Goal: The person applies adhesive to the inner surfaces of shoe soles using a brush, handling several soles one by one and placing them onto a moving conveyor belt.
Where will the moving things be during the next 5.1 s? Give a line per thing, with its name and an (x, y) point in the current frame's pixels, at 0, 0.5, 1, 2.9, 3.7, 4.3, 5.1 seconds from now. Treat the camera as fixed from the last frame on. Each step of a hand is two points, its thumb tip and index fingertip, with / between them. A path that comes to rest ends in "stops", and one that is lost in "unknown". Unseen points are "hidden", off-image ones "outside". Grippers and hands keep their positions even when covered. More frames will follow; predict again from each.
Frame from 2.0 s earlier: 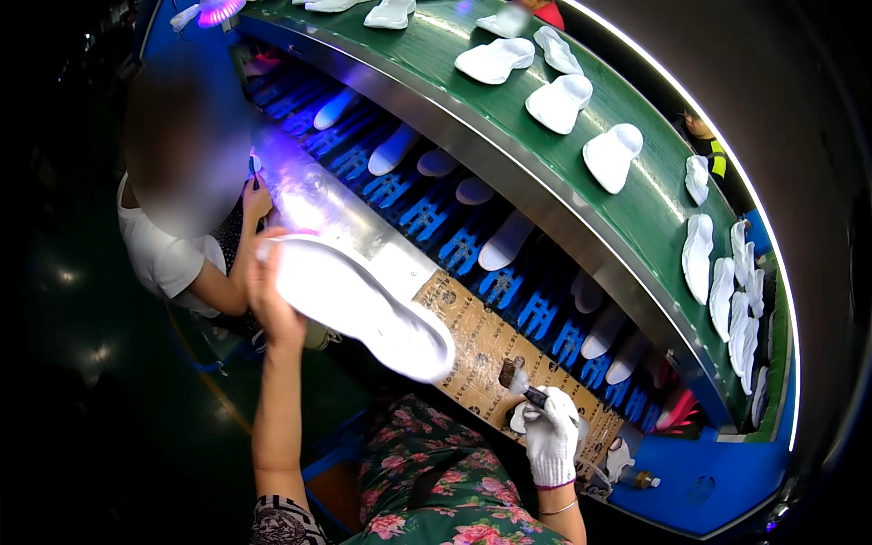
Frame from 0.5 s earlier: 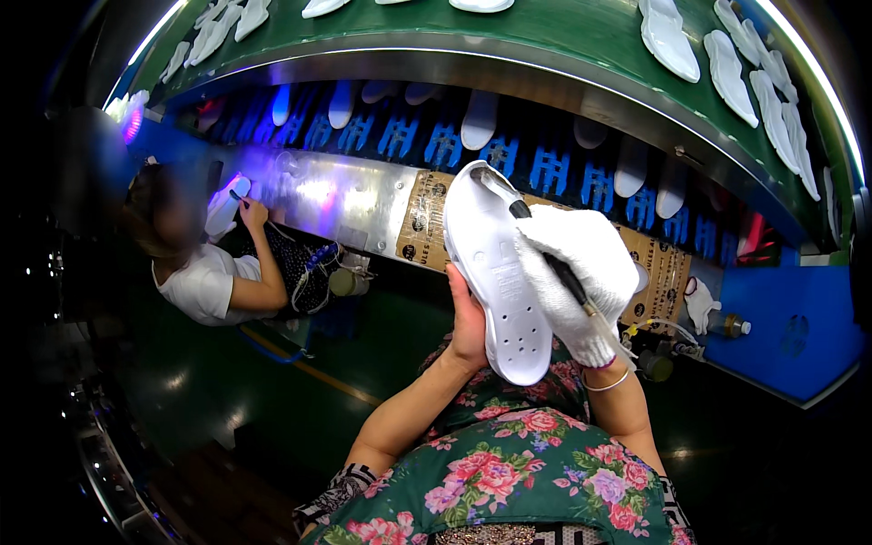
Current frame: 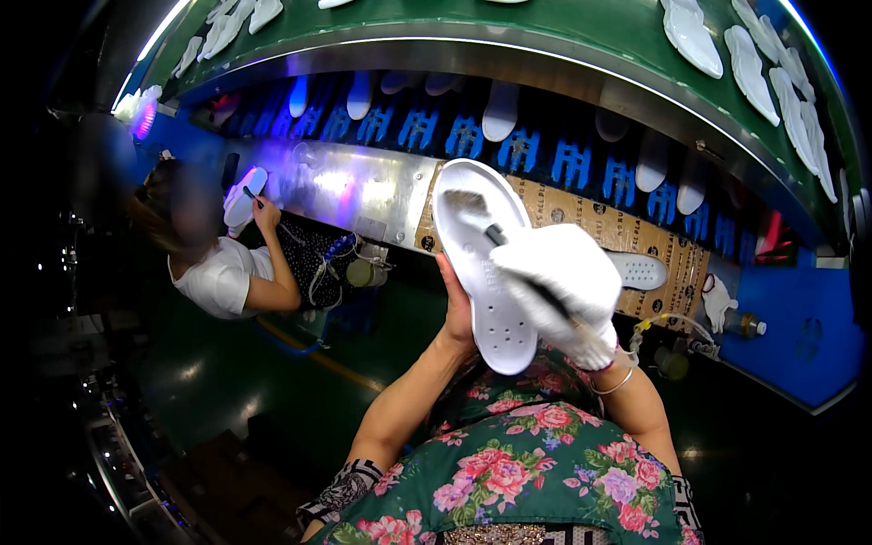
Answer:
glue brush with black handle and tube: (511, 253) (470, 298) (491, 287) (464, 299) (453, 293) (486, 260) (471, 242)
white shoe sole: (484, 266) (446, 254) (415, 239) (448, 197) (463, 222) (458, 252) (454, 246)
left hand: (428, 252)/(508, 235) (386, 251)/(472, 219) (350, 251)/(449, 217) (378, 163)/(476, 181) (459, 172)/(482, 202) (438, 242)/(469, 228) (404, 253)/(470, 220)
right hand: (513, 277)/(503, 256) (475, 316)/(465, 304) (486, 303)/(483, 279) (456, 315)/(450, 299) (450, 307)/(443, 292) (479, 271)/(475, 256) (470, 280)/(456, 237)

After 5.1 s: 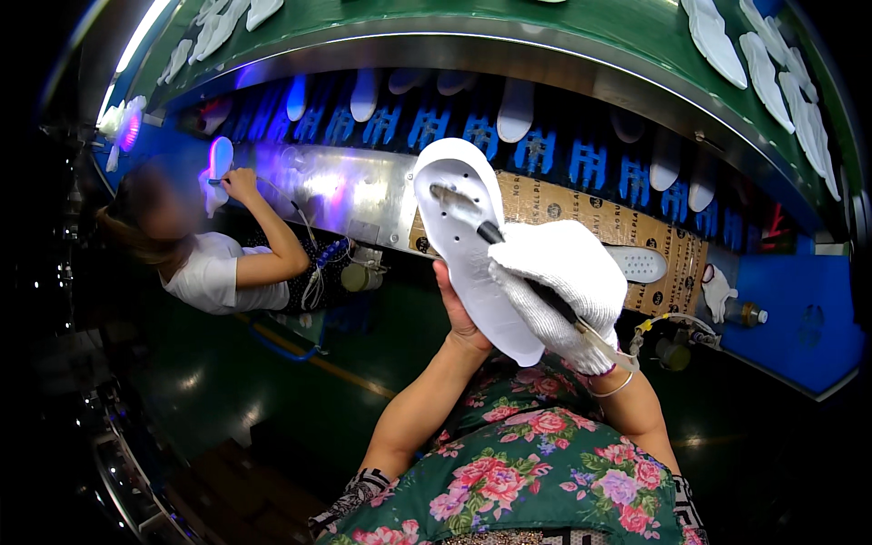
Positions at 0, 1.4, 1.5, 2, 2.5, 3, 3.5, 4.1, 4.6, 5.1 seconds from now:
glue brush with black handle and tube: (511, 255) (466, 292) (485, 278) (475, 289) (465, 318) (460, 316) (458, 296) (465, 267) (500, 237) (533, 215)
white shoe sole: (477, 252) (430, 215) (427, 210) (425, 201) (430, 188) (447, 183) (454, 182) (441, 204) (392, 216) outside
left hand: (428, 263)/(490, 224) (379, 224)/(473, 194) (371, 226)/(464, 189) (367, 219)/(457, 186) (368, 199)/(453, 165) (359, 184)/(469, 166) (352, 181)/(468, 166) (380, 207)/(445, 186) (333, 233)/(401, 197) (275, 27)/(334, 11)
right hand: (508, 294)/(497, 251) (467, 302)/(462, 286) (478, 287)/(477, 269) (469, 303)/(462, 290) (464, 325)/(458, 311) (462, 327)/(457, 312) (459, 319)/(450, 305) (465, 277)/(459, 263) (509, 245)/(508, 232) (550, 214)/(548, 203)

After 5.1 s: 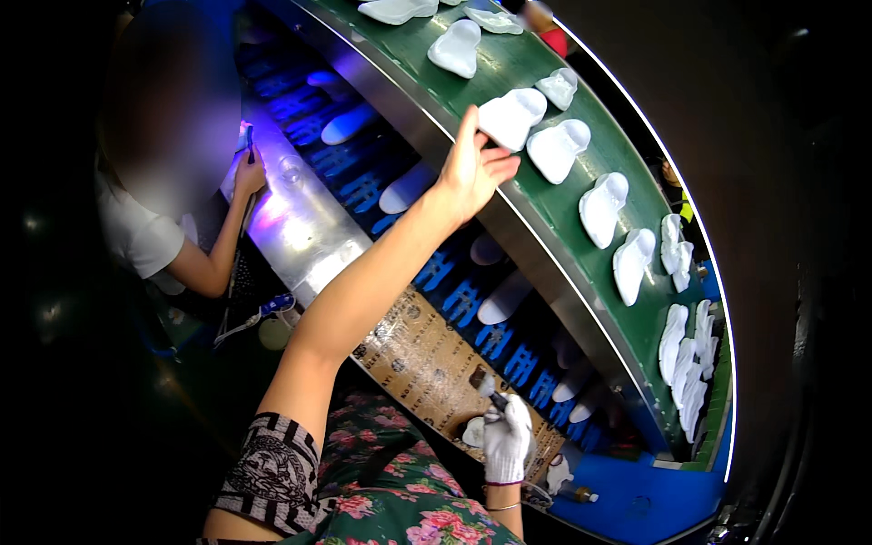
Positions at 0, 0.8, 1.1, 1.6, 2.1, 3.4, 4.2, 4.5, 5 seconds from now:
glue brush with black handle and tube: (497, 401) (487, 404) (485, 403) (490, 402) (490, 409) (495, 444) (479, 434) (464, 445) (492, 458)
white shoe sole: (511, 119) (524, 95) (512, 103) stops
white shoe sole: (455, 48) (455, 48) (456, 45) outside (392, 3) (396, 302) (376, 334) (398, 411) (432, 430)
left hand: (479, 111)/(500, 137) (522, 104)/(516, 62) (468, 84)/(471, 74) (375, 20)/(384, 13) (362, 20)/(368, 12) (394, 292)/(397, 275) (383, 347)/(377, 336) (390, 419)/(406, 407) (389, 401)/(457, 414)
right hand: (513, 408)/(512, 397) (502, 410)/(500, 400) (498, 409)/(496, 402) (492, 406)/(491, 395) (503, 410)/(499, 406) (511, 446)/(506, 441) (496, 435)/(486, 426) (476, 448)/(472, 435) (490, 468)/(495, 450)

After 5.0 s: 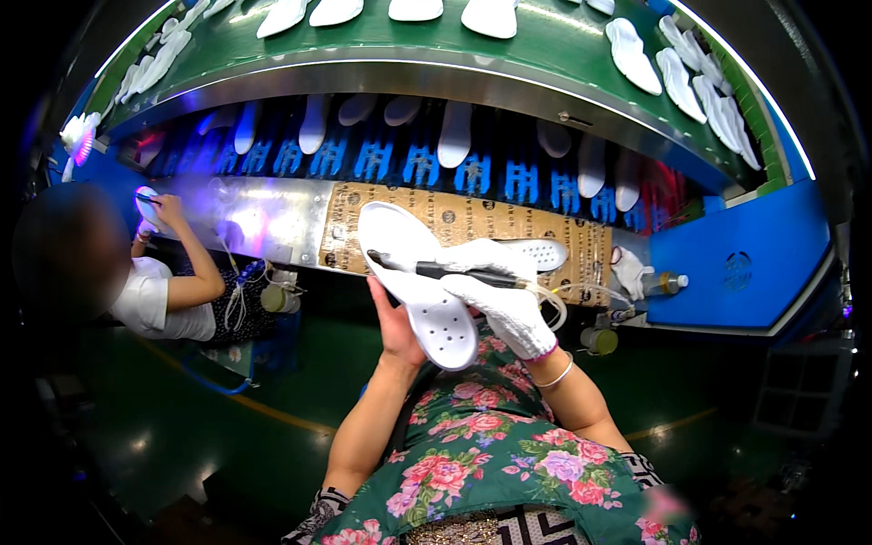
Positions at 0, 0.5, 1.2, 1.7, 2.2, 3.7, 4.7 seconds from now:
glue brush with black handle and tube: (450, 271) (449, 242) (429, 234) (394, 279) (401, 283) (378, 300) (389, 281)
white shoe sole: (418, 286) (434, 282) (396, 280) (368, 266) (339, 252) (347, 218) (370, 226)
left hand: (361, 282)/(430, 254) (386, 276)/(443, 252) (339, 277)/(426, 260) (321, 262)/(378, 235) (283, 267)/(382, 236) (281, 198)/(377, 202) (347, 180)/(393, 201)
right hand: (452, 283)/(450, 261) (445, 268)/(439, 242) (429, 256)/(428, 237) (407, 294)/(393, 275) (403, 296)/(399, 278) (384, 321)/(371, 307) (388, 294)/(383, 281)

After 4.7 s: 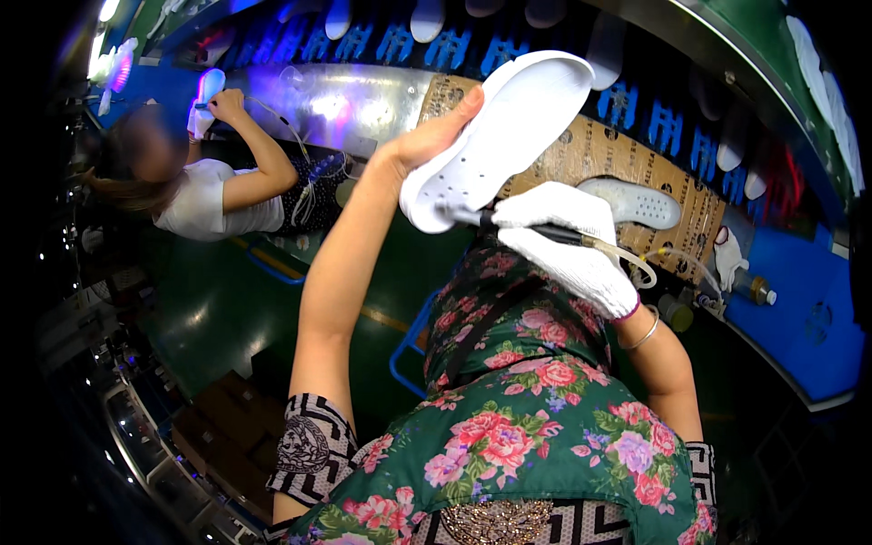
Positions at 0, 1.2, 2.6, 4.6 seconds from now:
glue brush with black handle and tube: (515, 223) (552, 209) (498, 193) (493, 243)
white shoe sole: (493, 140) (494, 178) (463, 135) (461, 119)
left hand: (474, 82)/(523, 114) (438, 187)/(505, 133) (408, 156)/(504, 120) (365, 120)/(499, 114)
right hand: (510, 239)/(507, 222) (545, 221)/(549, 200) (504, 219)/(500, 193) (489, 259)/(484, 239)

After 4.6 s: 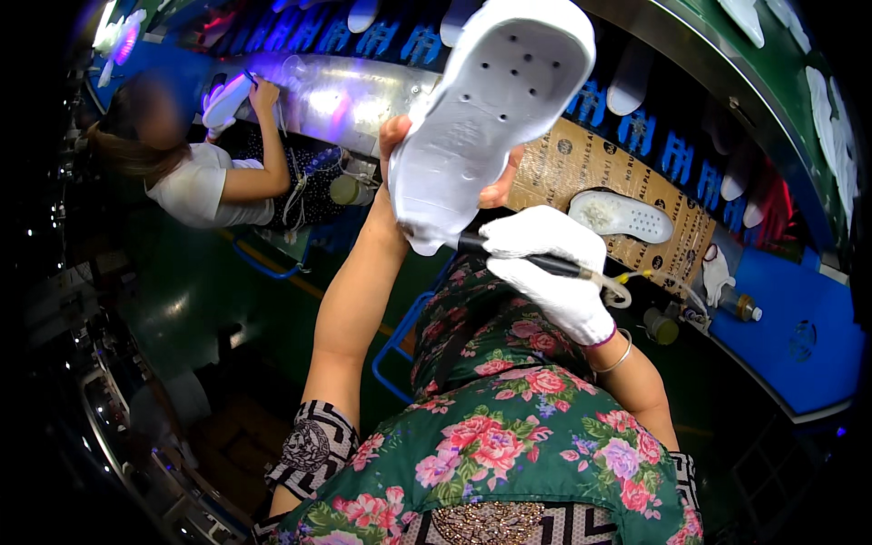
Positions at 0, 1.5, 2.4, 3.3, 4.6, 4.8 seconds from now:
glue brush with black handle and tube: (501, 251) (568, 181) (600, 179) (544, 160) (550, 183) (555, 182)
white shoe sole: (480, 125) (495, 188) (223, 85) outside outside outside
left hand: (384, 117)/(516, 124) (457, 164)/(522, 161) (213, 138)/(311, 61) outside outside (228, 16)/(222, 24)
right hand: (496, 266)/(493, 246) (563, 188)/(564, 172) (618, 181)/(613, 172) (563, 158)/(561, 154) (566, 187)/(567, 182) (569, 184)/(568, 179)

